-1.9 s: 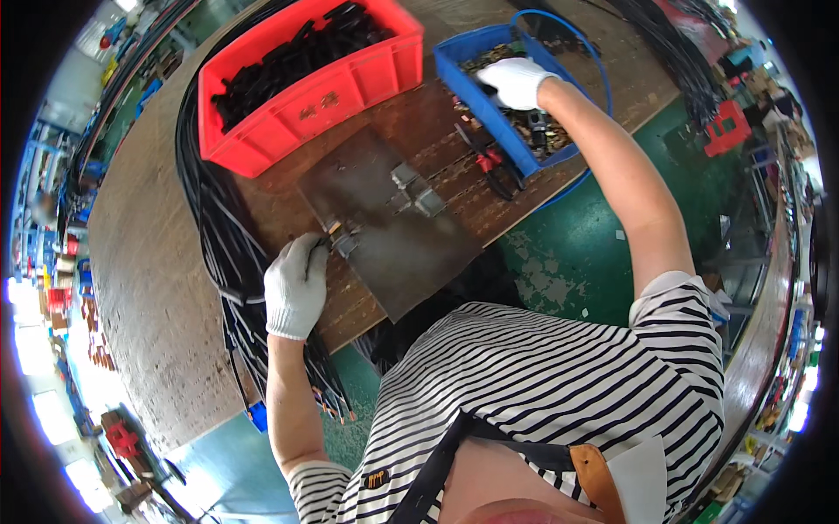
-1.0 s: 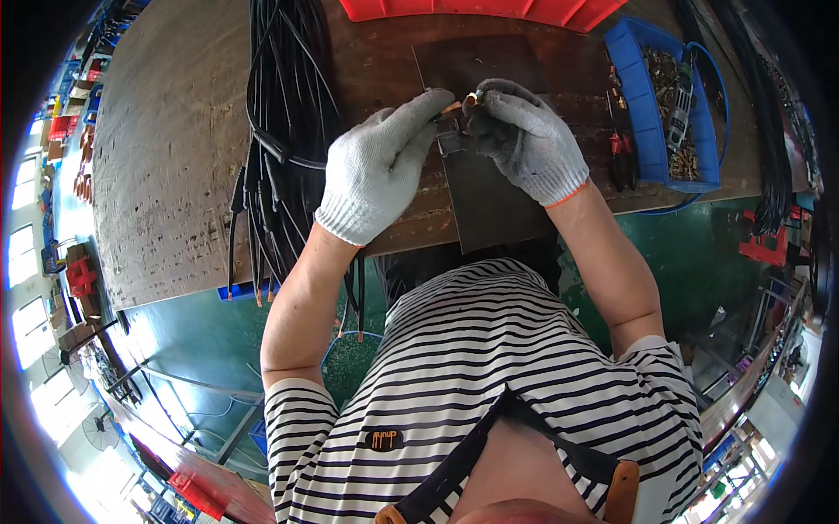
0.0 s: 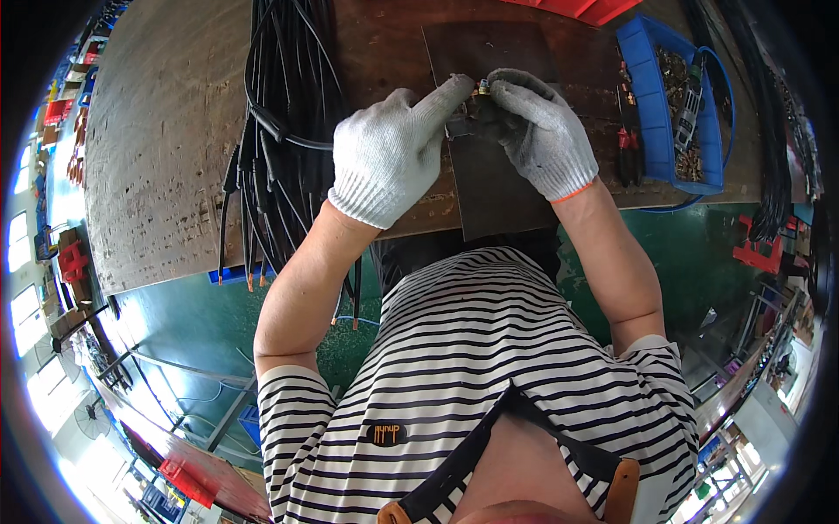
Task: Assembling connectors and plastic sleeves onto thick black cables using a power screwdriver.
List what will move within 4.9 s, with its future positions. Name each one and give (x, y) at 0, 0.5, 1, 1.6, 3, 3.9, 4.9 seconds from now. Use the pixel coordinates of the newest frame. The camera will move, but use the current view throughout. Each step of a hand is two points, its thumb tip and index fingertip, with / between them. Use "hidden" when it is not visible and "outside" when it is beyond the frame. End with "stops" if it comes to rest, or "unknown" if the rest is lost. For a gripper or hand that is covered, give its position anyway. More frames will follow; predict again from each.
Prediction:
brass connector: (481, 89) (458, 104) (451, 108) (447, 108) (459, 107) (451, 108) (458, 108)
silver power screwdriver: (688, 111) (688, 111) (688, 111) (688, 111) (589, 39) (675, 127) (438, 88)
left hand: (426, 122)/(458, 80) (429, 122)/(429, 107) stops
right hand: (507, 88)/(493, 78) (471, 108)/(464, 96) (463, 107)/(457, 94) (459, 105)/(456, 95) outside (656, 73)/(672, 55) (463, 60)/(459, 6)

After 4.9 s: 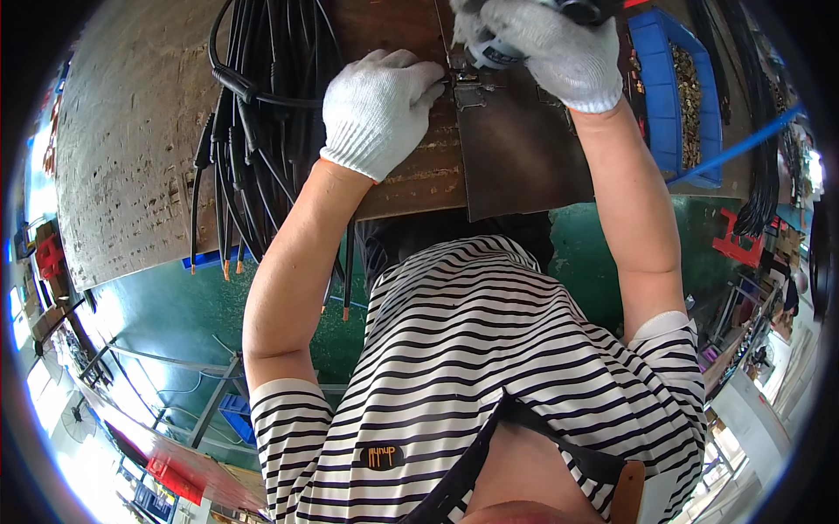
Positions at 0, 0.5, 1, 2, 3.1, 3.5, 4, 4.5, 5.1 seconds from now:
brass connector: (465, 77) (465, 77) (463, 77) (453, 63) (538, 87) (632, 32) (680, 117) (652, 197) (621, 140)
thick black cable: (291, 102) (292, 102) (289, 101) (274, 112) (317, 102) (486, 44) (574, 84) (580, 143) (586, 131)
black plastic sleeve: (233, 83) (233, 83) (233, 83) (233, 83) (290, 69) (341, 43) (438, 67) (472, 86) (509, 117)
silver power screwdriver: (524, 29) (502, 38) (495, 45) (720, 94) (699, 105) stops
left hand: (433, 88)/(431, 70) (428, 87)/(430, 70) (426, 85)/(425, 69) (421, 76)/(419, 60) (482, 106)/(488, 70) (345, 70)/(351, 9) (431, 78)/(462, 30) (487, 114)/(509, 60) (538, 148)/(558, 93)
right hand: (505, 17)/outside (448, 20)/outside (443, 11)/outside (729, 71)/(722, 75) (560, 66)/(532, 62) (661, 34)/(633, 12) (690, 134)/(691, 95) (631, 232)/(669, 223) (626, 164)/(627, 137)

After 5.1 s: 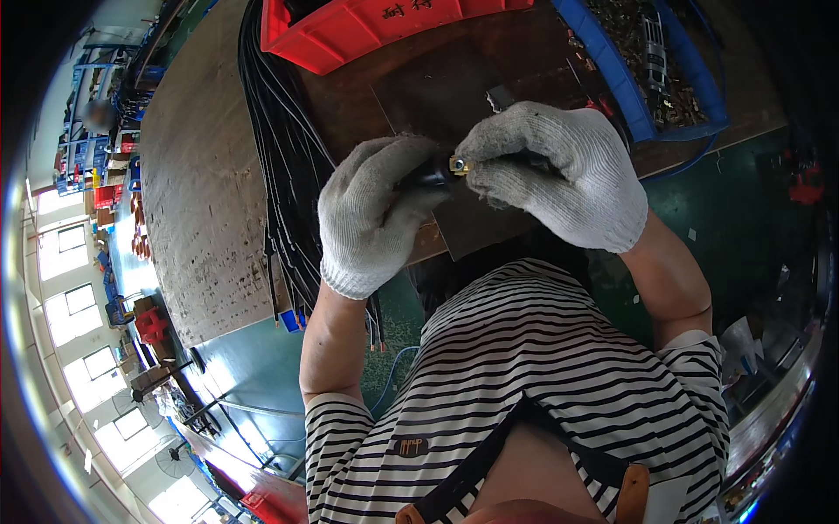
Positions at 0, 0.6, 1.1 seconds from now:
thick black cable: (447, 169) (298, 183) (285, 151)
black plastic sleeve: (425, 176) (443, 140) hidden
left hand: (438, 194)/(423, 149) (426, 165)/(423, 126) (315, 77)/(368, 64)
right hand: (476, 181)/(467, 158) (461, 127)/(454, 127) (407, 69)/(391, 84)

